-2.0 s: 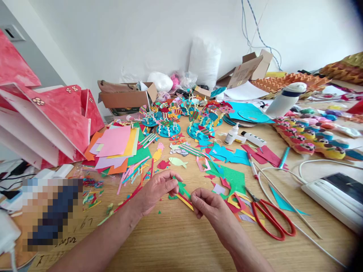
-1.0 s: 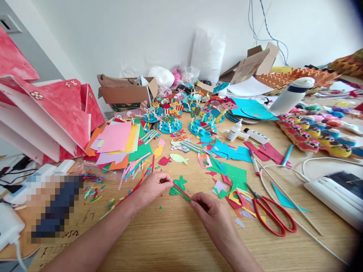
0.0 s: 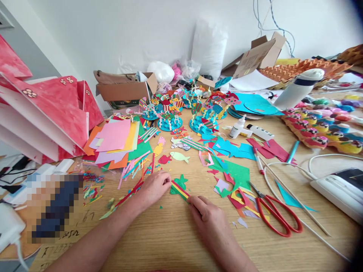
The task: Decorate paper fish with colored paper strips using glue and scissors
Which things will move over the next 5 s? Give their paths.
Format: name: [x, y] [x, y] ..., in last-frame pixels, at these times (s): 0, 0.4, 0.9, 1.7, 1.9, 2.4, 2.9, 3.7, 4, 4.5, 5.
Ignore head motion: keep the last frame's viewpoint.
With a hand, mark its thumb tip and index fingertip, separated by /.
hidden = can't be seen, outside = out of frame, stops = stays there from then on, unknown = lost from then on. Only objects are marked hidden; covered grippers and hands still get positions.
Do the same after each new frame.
green paper strip: [180, 192] [180, 192] [180, 193] [183, 186] stops
left hand: [169, 183]/[170, 188] [169, 183]/[169, 187] [168, 183]/[168, 187] [172, 176]/[171, 180] stops
right hand: [193, 204]/[187, 206] [193, 204]/[186, 206] [194, 203]/[186, 205] [196, 196]/[190, 197] [196, 196]/[191, 197] stops

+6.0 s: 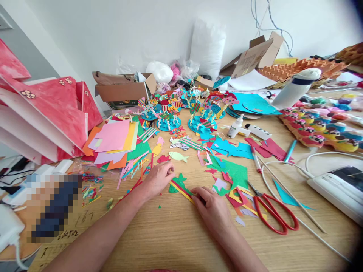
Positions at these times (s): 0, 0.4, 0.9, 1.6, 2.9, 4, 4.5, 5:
green paper strip: [183, 187] [186, 189] [186, 189] [186, 164] [168, 154] [145, 181] stops
short red paper strip: [152, 161] [152, 161] [152, 161] [152, 161] [152, 161] [117, 140] [120, 159] hidden
left hand: [172, 173]/[173, 175] [175, 200]/[182, 194] [179, 202]/[183, 194] [179, 200]/[183, 195] [146, 174]/[151, 171] [117, 156]/[117, 155] [120, 165]/[121, 163] [119, 173]/[122, 176]
right hand: [196, 195]/[190, 196] [195, 193]/[191, 192] [193, 192]/[191, 191] [200, 168]/[198, 163] [174, 148]/[170, 149] [137, 191]/[144, 189] [146, 162]/[147, 157] [144, 161]/[146, 156]

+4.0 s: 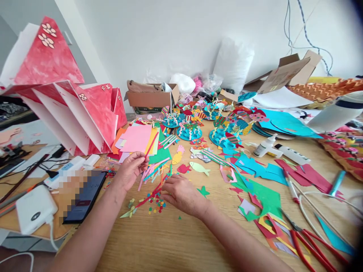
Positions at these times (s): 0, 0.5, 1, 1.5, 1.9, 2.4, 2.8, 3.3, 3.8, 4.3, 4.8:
short yellow paper strip: hidden hidden hidden [163, 164] [165, 161] [176, 170] [194, 180] [204, 185] [209, 186] [215, 191] [218, 191]
short red paper strip: [152, 144] [152, 162] hidden hidden hidden hidden hidden hidden hidden hidden hidden
left hand: [147, 159]/[145, 157] [147, 168]/[146, 166] [143, 174]/[145, 178] [145, 170]/[145, 174] [151, 170]/[153, 166] [168, 169]/[165, 172] [186, 176]/[186, 179] [198, 180]/[201, 176] [202, 178]/[197, 183] [210, 183]/[207, 188] [207, 181]/[203, 186]
right hand: [161, 196]/[166, 196] [167, 168]/[168, 164] [164, 167]/[166, 162] [167, 163]/[168, 159] [177, 162]/[174, 163] [187, 173]/[185, 173] [207, 173]/[201, 184] [212, 191]/[213, 196] [217, 194]/[221, 202] [221, 196]/[221, 201] [236, 195]/[231, 193]

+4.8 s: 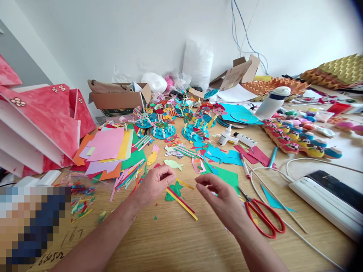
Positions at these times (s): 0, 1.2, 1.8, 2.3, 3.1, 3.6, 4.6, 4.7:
short yellow paper strip: [185, 184] [180, 183] [180, 186] [178, 191] stops
left hand: [174, 177]/[172, 182] [158, 173]/[160, 170] [172, 180]/[172, 184] [169, 182]/[169, 185] [168, 184]/[168, 188] stops
right hand: [199, 184]/[196, 183] [188, 189]/[190, 195] [188, 192]/[187, 195] [189, 196]/[187, 201] [187, 198]/[185, 203] [188, 199]/[184, 203] stops

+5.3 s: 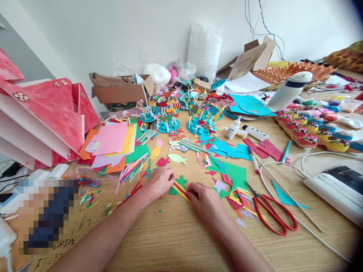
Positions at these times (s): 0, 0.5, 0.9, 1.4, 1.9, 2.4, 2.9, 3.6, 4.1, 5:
left hand: [170, 178]/[172, 183] [170, 177]/[172, 182] [170, 177]/[172, 182] [170, 178]/[173, 181] [170, 178]/[172, 181] [169, 180]/[178, 183] [168, 180]/[176, 184] [171, 181]/[177, 187] [171, 183]/[177, 188] [131, 168]/[132, 170]
right hand: [192, 192]/[187, 196] [192, 192]/[187, 196] [192, 192]/[187, 197] [191, 192]/[187, 196] [186, 193]/[181, 196] [187, 193]/[181, 196] [188, 193]/[183, 195] [188, 192]/[182, 194] [190, 195]/[185, 198] [195, 215]/[193, 222]

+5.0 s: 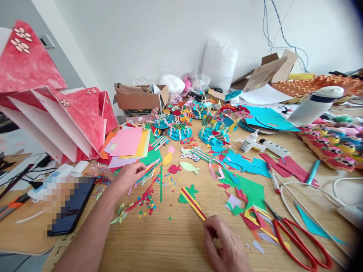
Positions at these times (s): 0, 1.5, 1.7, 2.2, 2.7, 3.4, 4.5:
short red paper strip: hidden hidden [157, 170] [185, 189] [188, 184] [190, 193] [194, 190]
left hand: [145, 171]/[145, 173] [142, 173]/[142, 176] [150, 175]/[150, 177] [184, 194]/[186, 198] [177, 172]/[180, 176] [187, 189]/[184, 195] [184, 180]/[179, 186]
right hand: [207, 228]/[205, 235] [206, 226]/[200, 225] [211, 220]/[207, 219] [189, 194]/[186, 199] [198, 191]/[199, 199] [191, 195]/[192, 204] [215, 206]/[219, 217]

